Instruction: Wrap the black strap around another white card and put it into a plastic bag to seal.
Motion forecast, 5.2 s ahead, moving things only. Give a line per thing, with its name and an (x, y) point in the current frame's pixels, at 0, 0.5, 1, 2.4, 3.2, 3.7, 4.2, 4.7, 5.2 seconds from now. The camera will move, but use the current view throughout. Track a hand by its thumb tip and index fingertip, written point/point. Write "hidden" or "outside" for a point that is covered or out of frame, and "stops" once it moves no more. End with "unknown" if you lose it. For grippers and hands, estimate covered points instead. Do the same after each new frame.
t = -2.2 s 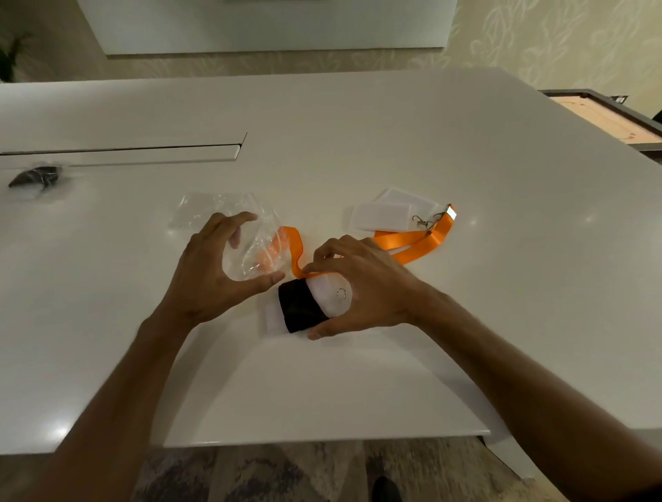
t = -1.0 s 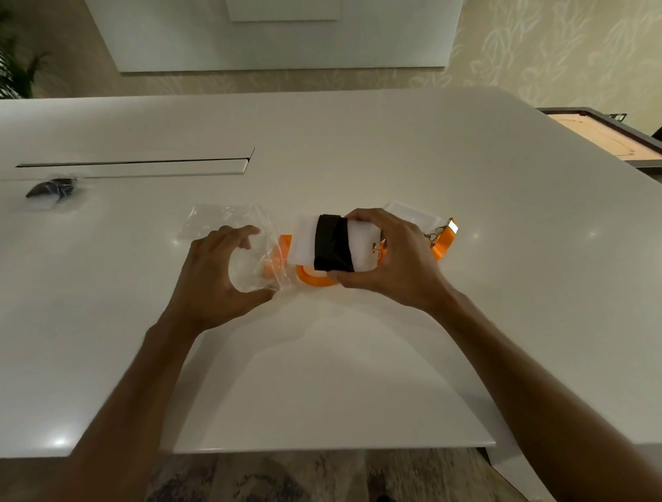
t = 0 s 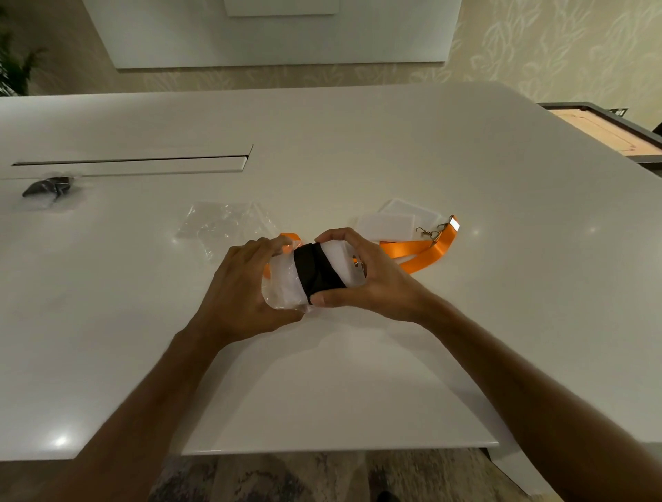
white card wrapped in black strap: (317, 271) (320, 272) (319, 272) (328, 255) (298, 263) (301, 260) (311, 264) (314, 268) (317, 269)
clear plastic bag: (282, 281) (294, 280) (299, 282) (315, 266) (296, 264) (299, 263) (311, 265) (314, 267) (317, 267)
left hand: (306, 311)/(287, 244) (321, 305)/(298, 242) (333, 315)/(310, 236) (322, 244)/(326, 219) (318, 234)/(311, 221) (302, 225)/(302, 214) (323, 243)/(326, 236) (323, 241)/(326, 246) (322, 243)/(319, 235)
right hand: (314, 296)/(319, 242) (315, 270)/(325, 243) (311, 271)/(334, 239) (340, 237)/(342, 232) (333, 252)/(331, 251) (340, 246)/(344, 233) (340, 250)/(344, 224) (345, 240)/(341, 220) (353, 241)/(346, 242)

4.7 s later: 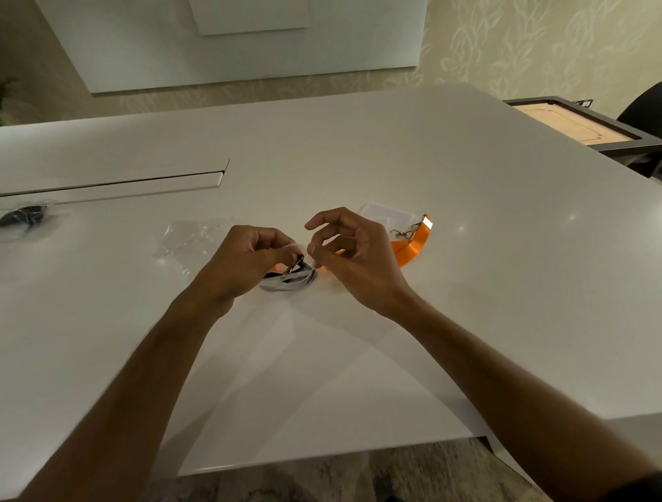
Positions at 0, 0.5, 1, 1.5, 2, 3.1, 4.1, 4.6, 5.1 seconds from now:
white card wrapped in black strap: (288, 277) (291, 278) (284, 279) (301, 293) (292, 300) (293, 298) (288, 294) (282, 297) (286, 301)
clear plastic bag: (288, 276) (291, 276) (284, 277) (301, 293) (292, 299) (294, 296) (289, 292) (283, 295) (287, 299)
left hand: (296, 250)/(299, 254) (294, 252)/(290, 244) (277, 252)/(280, 250) (289, 257)/(291, 248) (272, 252)/(278, 250) (256, 256)/(263, 253) (252, 250)/(266, 250) (258, 255)/(266, 252) (266, 254)/(273, 252)
right hand: (315, 247)/(310, 228) (323, 247)/(316, 249) (304, 277)/(307, 267) (310, 244)/(316, 244) (316, 253)/(318, 259) (319, 252)/(317, 259) (321, 251)/(319, 255) (312, 252)/(310, 257) (312, 253)/(311, 260)

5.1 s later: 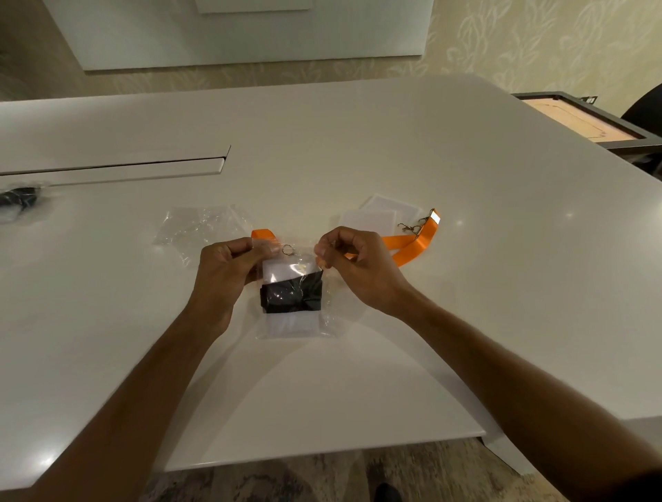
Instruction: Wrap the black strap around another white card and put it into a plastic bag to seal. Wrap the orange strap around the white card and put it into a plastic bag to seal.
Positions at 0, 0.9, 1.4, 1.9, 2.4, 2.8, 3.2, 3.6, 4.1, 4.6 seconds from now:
white card wrapped in black strap: (292, 294) (292, 284) (259, 268) (128, 258) (70, 241) (60, 214) (47, 203) stops
clear plastic bag: (293, 292) (293, 282) (260, 268) (128, 256) (72, 240) (60, 212) (46, 200) stops
bagged card with black strap: (17, 201) (17, 201) (17, 201) (17, 201) (17, 201) (1, 205) outside stops
left hand: (272, 245)/(279, 244) (256, 241)/(262, 243) (222, 231)/(227, 232) (72, 214)/(88, 228) (19, 231)/outside outside/(1, 218) outside outside (82, 233)/(86, 228) (229, 266)/(230, 250)
right hand: (319, 246)/(318, 252) (326, 239)/(326, 246) (262, 324)/(265, 233) (106, 298)/(135, 231) (47, 260)/(88, 219) (37, 229)/(74, 192) (25, 220)/(61, 181) (39, 222)/(58, 203) (102, 248)/(113, 241) (308, 224)/(314, 211)

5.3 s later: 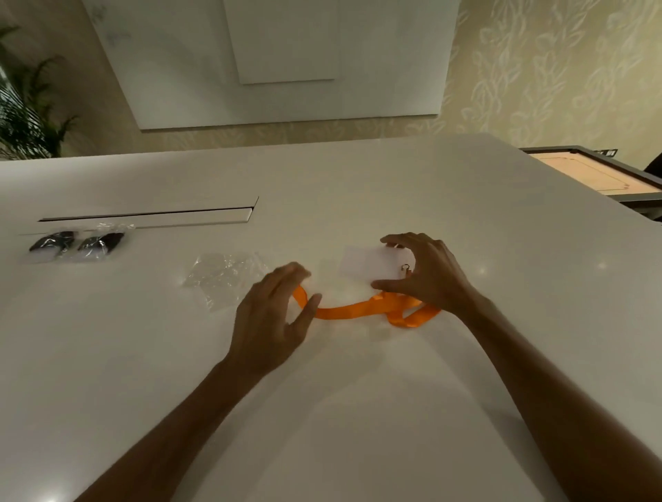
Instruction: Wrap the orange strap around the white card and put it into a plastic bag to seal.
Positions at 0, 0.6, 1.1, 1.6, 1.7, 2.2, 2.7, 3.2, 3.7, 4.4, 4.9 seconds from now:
white card with orange lanyard: (372, 263) (319, 181) (269, 96) (286, 146) (305, 179) (327, 204) (285, 132) (261, 109) (286, 170) (327, 207) (300, 168)
left hand: (319, 291)/(306, 267) (287, 185)/(282, 167) (253, 117)/(217, 98) (276, 158)/(272, 131) (293, 181)/(300, 157) (307, 206)/(308, 185) (261, 154)/(254, 131) (243, 128)/(224, 118) (282, 184)/(276, 166) (300, 201)/(305, 172) (270, 173)/(254, 153)
right hand: (371, 285)/(380, 241) (353, 203)/(356, 176) (302, 164)/(279, 173) (308, 152)/(314, 139) (326, 141)/(333, 118) (371, 115)/(375, 112) (378, 168)/(367, 160) (306, 163)/(288, 188) (286, 177)/(290, 162) (343, 170)/(332, 160) (355, 219)/(323, 186)

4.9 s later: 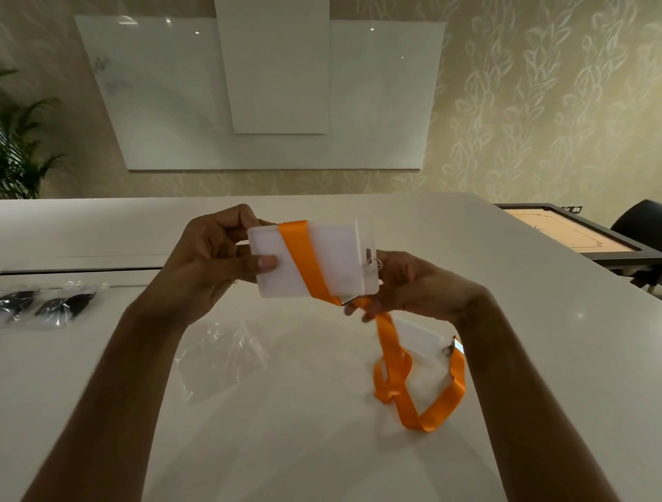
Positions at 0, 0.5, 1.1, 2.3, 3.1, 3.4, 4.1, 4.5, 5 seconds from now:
white card with orange lanyard: (312, 259) (306, 220) (262, 214) (271, 209) (282, 231) (307, 255) (307, 256) (312, 259) (306, 257)
left hand: (279, 265)/(262, 245) (273, 228)/(266, 211) (247, 221)/(231, 206) (245, 217)/(234, 203) (270, 236)/(249, 217) (302, 253)/(290, 210) (293, 233)/(295, 212) (302, 239)/(306, 217) (288, 234)/(295, 208)
right hand: (367, 308)/(333, 271) (284, 281)/(275, 261) (311, 250)/(309, 278) (319, 283)/(295, 255) (320, 244)/(319, 234) (330, 233)/(332, 225) (339, 229)/(331, 220) (337, 231)/(327, 229) (330, 228)/(336, 234)

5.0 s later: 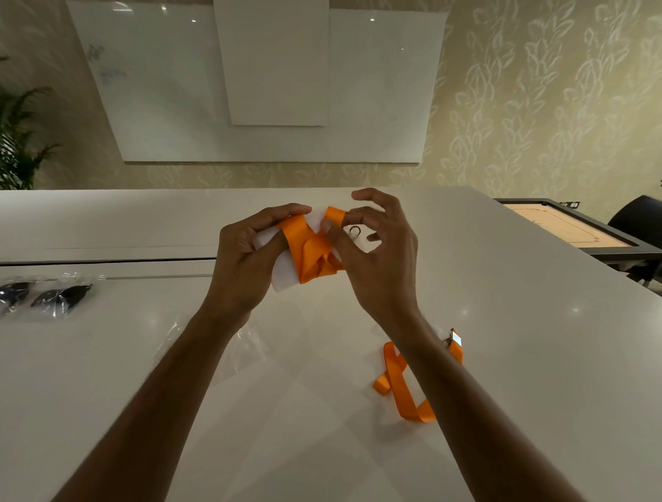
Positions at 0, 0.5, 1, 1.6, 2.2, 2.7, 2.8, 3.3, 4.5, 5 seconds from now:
white card with orange lanyard: (305, 248) (301, 247) (307, 251) (310, 252) (316, 249) (317, 249) (318, 249) (310, 252) (279, 225) (275, 225)
left hand: (287, 225)/(294, 199) (285, 225)/(296, 206) (297, 233)/(306, 212) (297, 230)/(313, 216) (300, 232)/(320, 219) (292, 230)/(311, 220) (293, 229)/(312, 219) (285, 229)/(301, 214) (242, 215)/(252, 187) (233, 205)/(237, 176)
right hand: (330, 220)/(335, 226) (324, 226)/(337, 207) (326, 231)/(318, 223) (320, 233)/(316, 223) (303, 247)/(316, 228) (311, 237)/(318, 226) (313, 237)/(318, 229) (297, 255)/(306, 246) (313, 264)/(306, 283) (336, 270)/(343, 303)

